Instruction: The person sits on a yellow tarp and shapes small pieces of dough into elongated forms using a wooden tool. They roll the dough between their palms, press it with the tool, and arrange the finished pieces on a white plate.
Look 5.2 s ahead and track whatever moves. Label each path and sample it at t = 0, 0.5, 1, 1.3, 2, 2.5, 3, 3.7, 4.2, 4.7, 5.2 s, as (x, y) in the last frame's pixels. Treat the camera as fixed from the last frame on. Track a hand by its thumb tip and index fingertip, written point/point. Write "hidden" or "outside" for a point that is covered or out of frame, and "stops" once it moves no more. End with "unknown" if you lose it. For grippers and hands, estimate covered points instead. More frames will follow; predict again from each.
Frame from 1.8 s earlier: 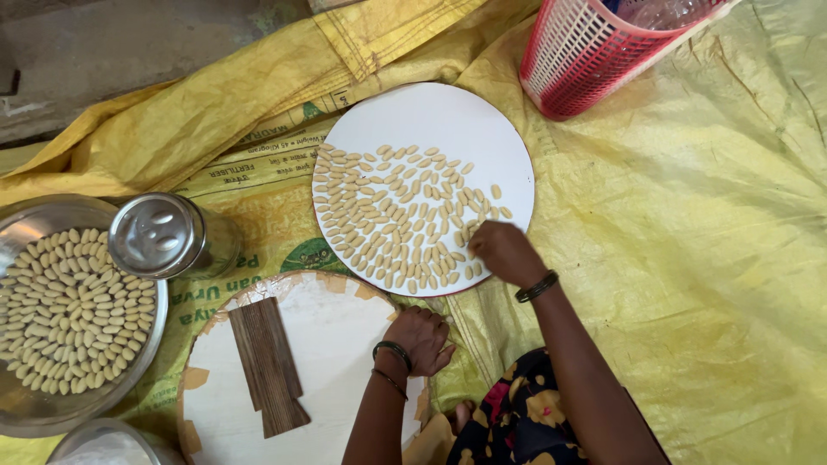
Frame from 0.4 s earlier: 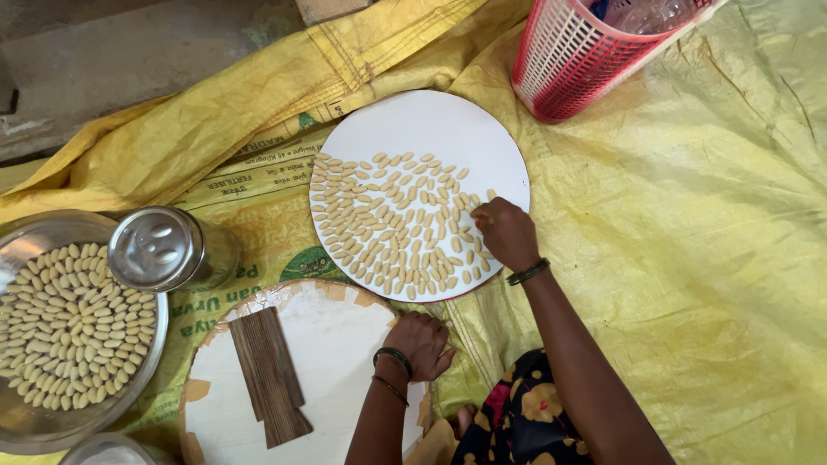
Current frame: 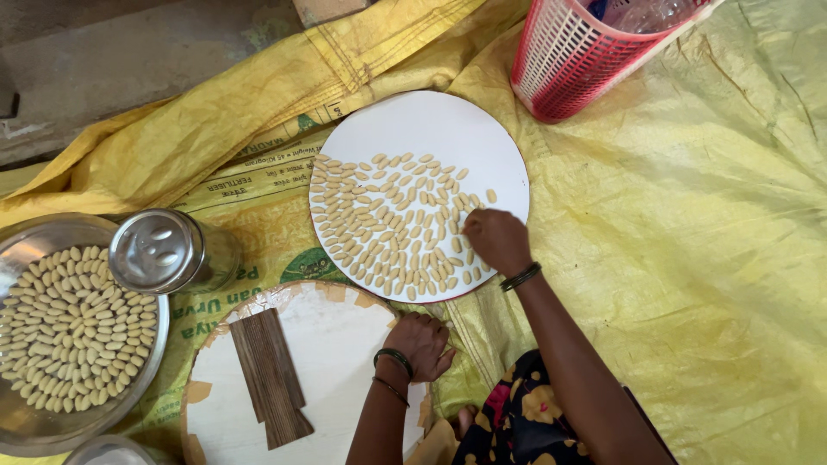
right hand: (469, 227)/(468, 226) (468, 225)/(470, 225) (486, 219)/(482, 219) (492, 211)/(487, 211) (491, 202)/(485, 194) (490, 206)/(486, 199) (464, 212)/(462, 209) (449, 213)/(449, 214) (446, 216)/(443, 215) (432, 210)/(428, 196) (429, 209)/(425, 201)

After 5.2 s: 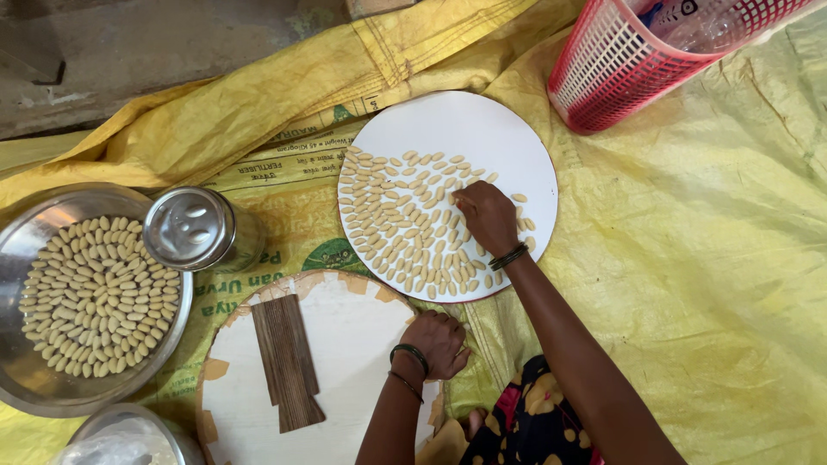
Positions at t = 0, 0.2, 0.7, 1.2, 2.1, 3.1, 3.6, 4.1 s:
right hand: (460, 204)/(456, 195) (461, 208)/(458, 202) (481, 193)/(476, 188) (477, 208)/(474, 206) (462, 258)/(460, 260) (477, 274)/(474, 268) (468, 282)/(467, 268) (519, 288)/(519, 277)

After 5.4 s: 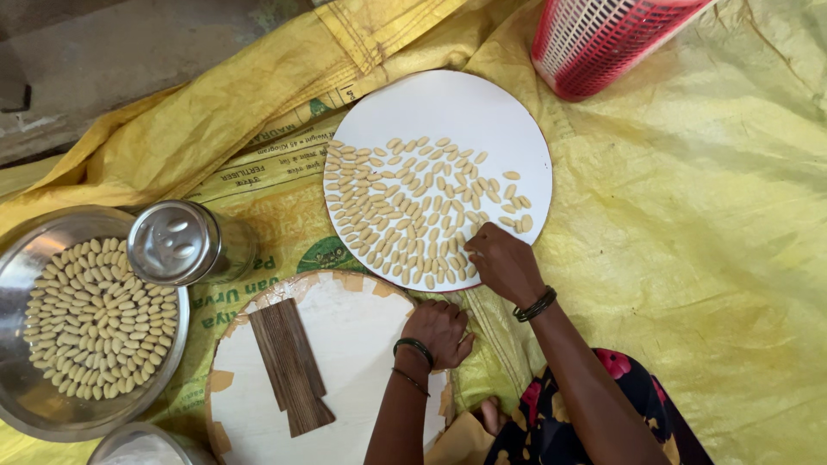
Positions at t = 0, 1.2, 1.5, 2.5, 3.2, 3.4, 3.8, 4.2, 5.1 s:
right hand: (472, 256)/(468, 248) (471, 267)/(463, 259) (470, 261)/(461, 253) (516, 224)/(520, 218) (541, 195)/(540, 190) (529, 200)/(530, 196) (532, 197)/(531, 191) (539, 208)/(535, 203) (540, 190)/(537, 184)

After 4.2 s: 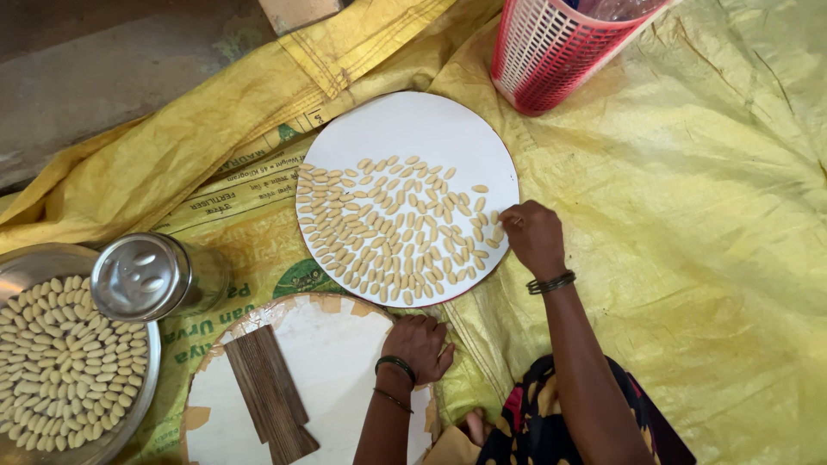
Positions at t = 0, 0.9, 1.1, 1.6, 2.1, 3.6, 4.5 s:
right hand: (507, 222)/(503, 218) (507, 205)/(503, 199) (504, 205)/(499, 194) (488, 197)/(477, 184) (459, 208)/(450, 199) (428, 225)/(429, 221) (465, 198)/(443, 183)

